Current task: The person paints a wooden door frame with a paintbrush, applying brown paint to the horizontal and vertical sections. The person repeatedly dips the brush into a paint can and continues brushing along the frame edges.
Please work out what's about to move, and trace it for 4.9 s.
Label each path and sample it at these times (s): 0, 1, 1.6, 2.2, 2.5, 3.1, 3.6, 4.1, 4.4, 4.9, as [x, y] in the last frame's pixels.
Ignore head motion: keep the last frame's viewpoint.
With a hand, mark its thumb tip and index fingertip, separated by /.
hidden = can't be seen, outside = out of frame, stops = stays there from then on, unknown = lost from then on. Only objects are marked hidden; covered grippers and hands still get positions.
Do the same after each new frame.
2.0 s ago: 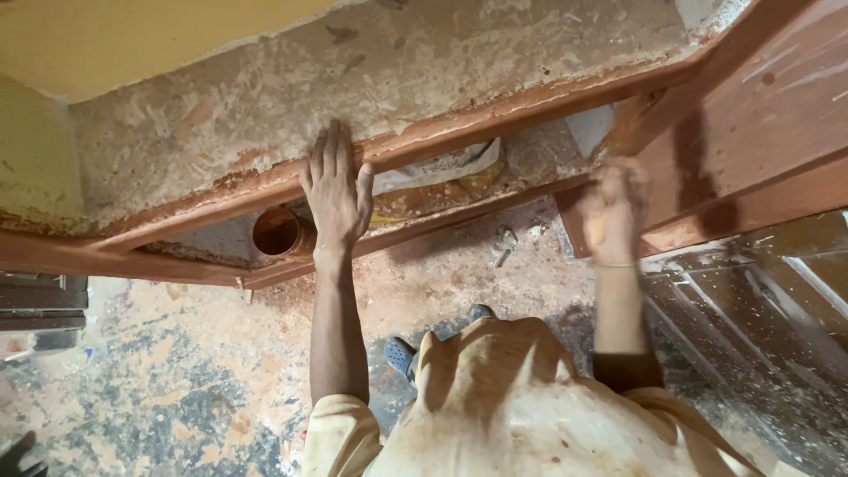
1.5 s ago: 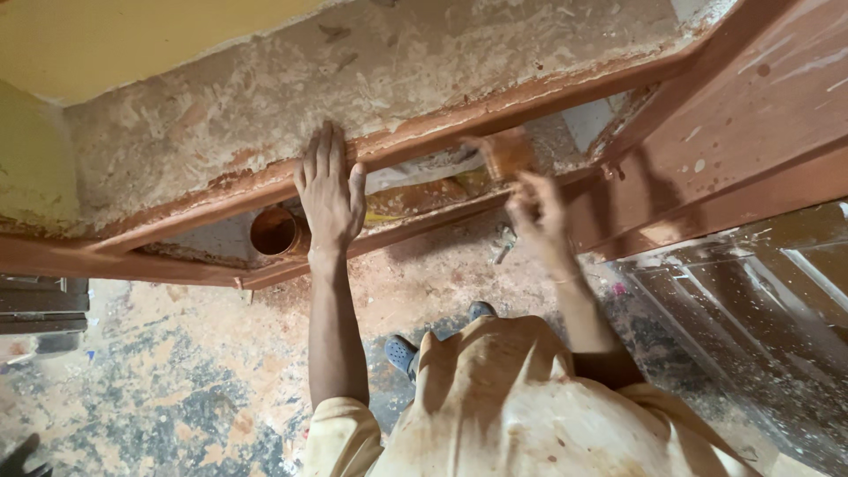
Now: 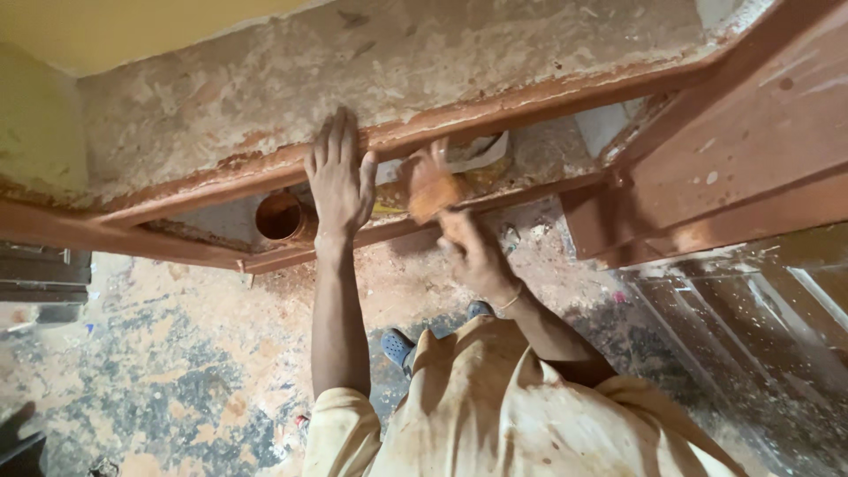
wide paintbrush with wooden handle: [436, 201] [411, 203] [595, 168] [450, 186] [655, 161] [462, 181] [550, 158] [518, 162] [582, 158] [598, 138]
left hand: [372, 150]/[348, 111] [373, 154]/[353, 113] [376, 153]/[355, 110] [370, 152]/[352, 113] [378, 152]/[355, 112] [374, 157]/[354, 115] [380, 160]/[361, 117] [376, 163]/[359, 113] [387, 164]/[367, 116] [380, 143]/[362, 104]
right hand: [444, 239]/[445, 222] [419, 243]/[420, 219] [565, 205]/[588, 183] [452, 222]/[453, 203] [645, 185]/[652, 170] [478, 209]/[470, 205] [527, 194]/[542, 179] [516, 202]/[519, 189] [559, 189]/[573, 177] [590, 183]/[598, 166]

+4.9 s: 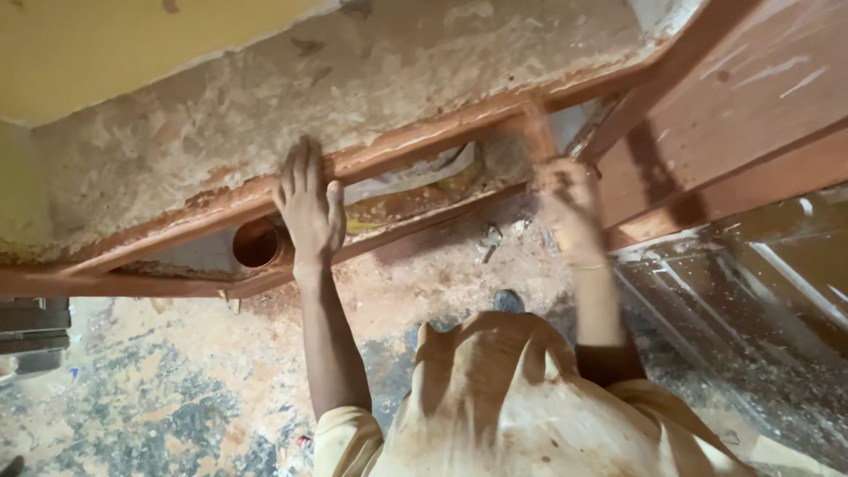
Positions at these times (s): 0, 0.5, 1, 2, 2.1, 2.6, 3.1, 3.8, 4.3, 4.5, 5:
wide paintbrush with wooden handle: [543, 150] [505, 178] [713, 108] [683, 113] [640, 121] [726, 100] [527, 180] [522, 175] [677, 116] [570, 145] [635, 138]
left hand: [336, 180]/[315, 143] [377, 173]/[341, 131] [427, 158]/[396, 124] [427, 159]/[397, 127] [428, 160]/[397, 127] [428, 161]/[395, 127] [426, 159]/[399, 126] [429, 161]/[401, 127] [428, 163]/[395, 126] [431, 167]/[398, 129] [443, 177]/[406, 133]
right hand: [542, 192]/[547, 176] [511, 215]/[521, 202] [696, 136]/[712, 123] [660, 136]/[674, 120] [629, 156]/[640, 136] [699, 139]/[717, 121] [543, 217]/[546, 205] [532, 207]/[536, 193] [657, 155]/[666, 139] [560, 185]/[570, 174] [615, 178]/[626, 163]

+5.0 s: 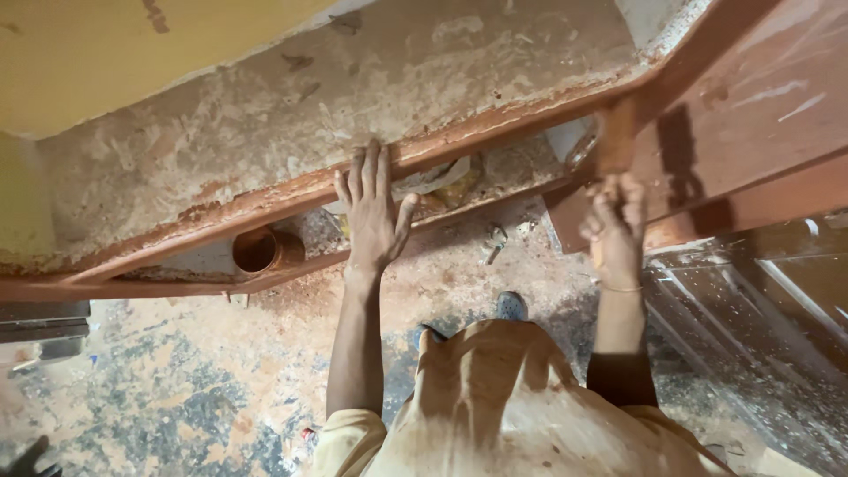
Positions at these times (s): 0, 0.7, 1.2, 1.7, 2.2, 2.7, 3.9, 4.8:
wide paintbrush with wooden handle: [615, 155] [477, 186] [390, 217] [460, 202] [307, 263] [522, 210] [400, 211] [534, 169]
left hand: [416, 192]/[382, 146] [255, 211]/[224, 174] [249, 220]/[227, 180] [253, 216]/[225, 180] [264, 222]/[230, 185] [280, 211]/[248, 187] [270, 219]/[239, 195] [272, 222]/[238, 198]
right hand: [594, 195]/[606, 180] [489, 224]/[489, 206] [380, 257]/[392, 241] [456, 246]/[467, 220] [322, 302]/[319, 282] [512, 237]/[516, 234] [396, 255]/[404, 237] [525, 200]/[532, 187]

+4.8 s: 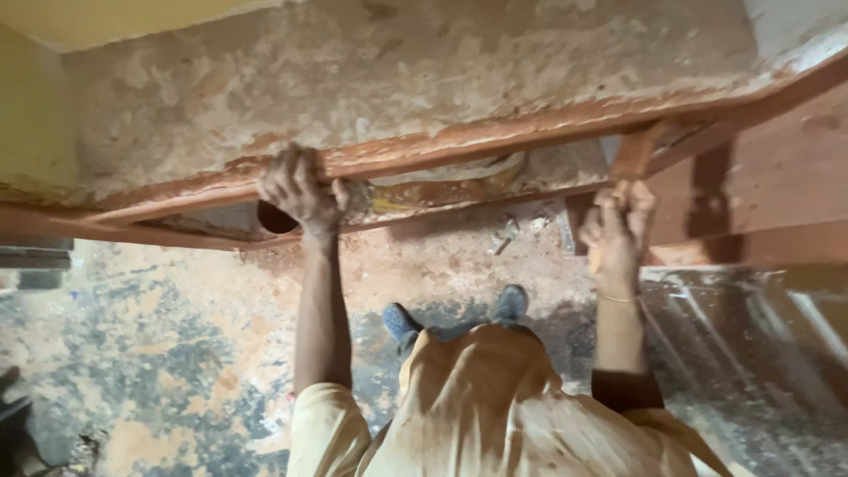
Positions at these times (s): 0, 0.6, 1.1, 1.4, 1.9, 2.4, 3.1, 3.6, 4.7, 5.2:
wide paintbrush with wooden handle: [629, 168] [312, 222] [292, 207] [296, 205] [292, 207] [220, 239] [404, 205] [157, 251] [258, 223] [536, 203]
left hand: [344, 171]/[310, 138] [175, 214]/[129, 183] [162, 225]/[116, 195] [166, 219]/[120, 187] [215, 241]/[173, 215] [156, 257]/[106, 233] [132, 232]/[106, 195] [16, 291]/outside [140, 245]/[110, 205] [293, 215]/[268, 168]
right hand: [611, 198]/[621, 186] [323, 261]/[325, 235] [315, 213]/[304, 204] [306, 200]/[305, 201] [322, 225]/[312, 213] [260, 263]/[247, 253] [406, 258]/[402, 240] [199, 280]/[191, 265] [292, 264]/[279, 248] [530, 250]/[528, 237]

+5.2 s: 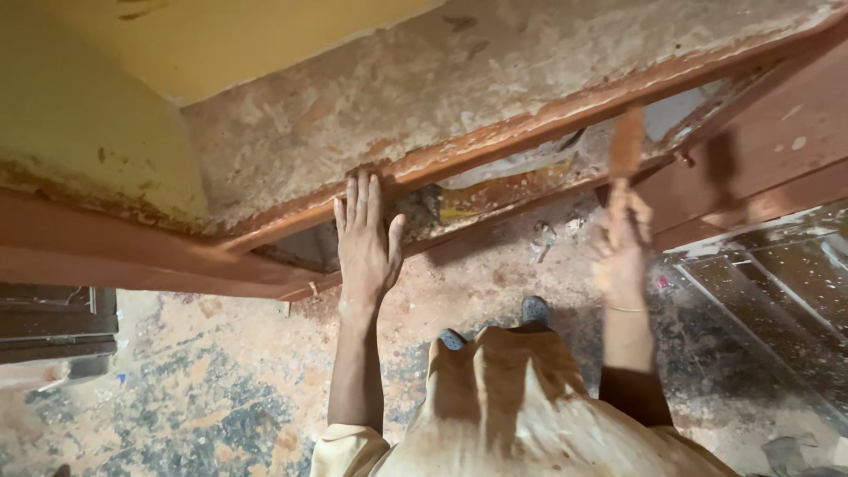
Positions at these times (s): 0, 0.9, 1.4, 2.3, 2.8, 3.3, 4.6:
wide paintbrush with wooden handle: [623, 162] [666, 147] [544, 171] [628, 145] [644, 157] [592, 150] [481, 212]
left hand: [400, 215]/[371, 176] [448, 176]/[418, 141] [461, 164]/[434, 135] outside outside unknown
right hand: [625, 207]/[620, 196] [675, 205]/[674, 176] [562, 220]/[555, 194] [652, 203]/[637, 181] [596, 181]/[578, 166] [582, 172]/[562, 166] [521, 234]/[506, 221]

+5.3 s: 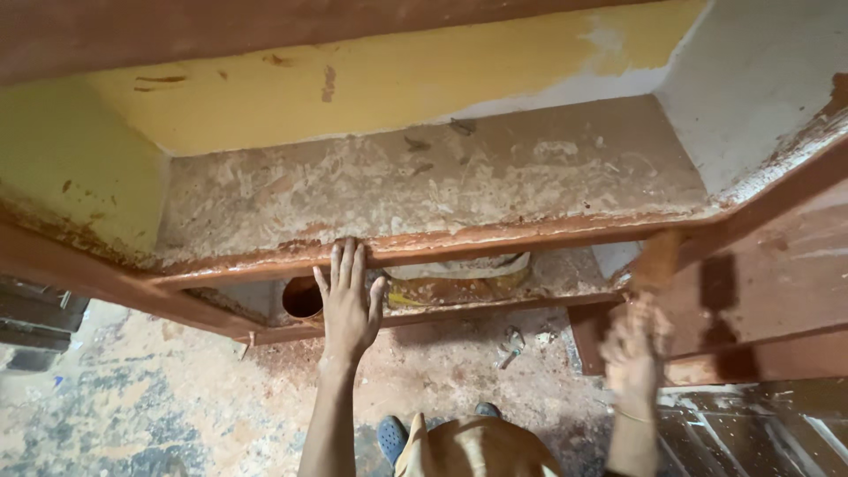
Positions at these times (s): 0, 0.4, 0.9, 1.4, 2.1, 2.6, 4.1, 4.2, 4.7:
wide paintbrush with wooden handle: [651, 278] [441, 315] [698, 302] [470, 305] [659, 275] [499, 287] [710, 269] [653, 264] [628, 260]
right hand: [637, 317]/[635, 310] [476, 346]/[466, 329] [672, 320]/[671, 308] [501, 347]/[494, 328] [643, 309]/[643, 302] [525, 326]/[517, 308] [692, 303]/[695, 289] [639, 298]/[641, 283] [632, 310]/[632, 288]

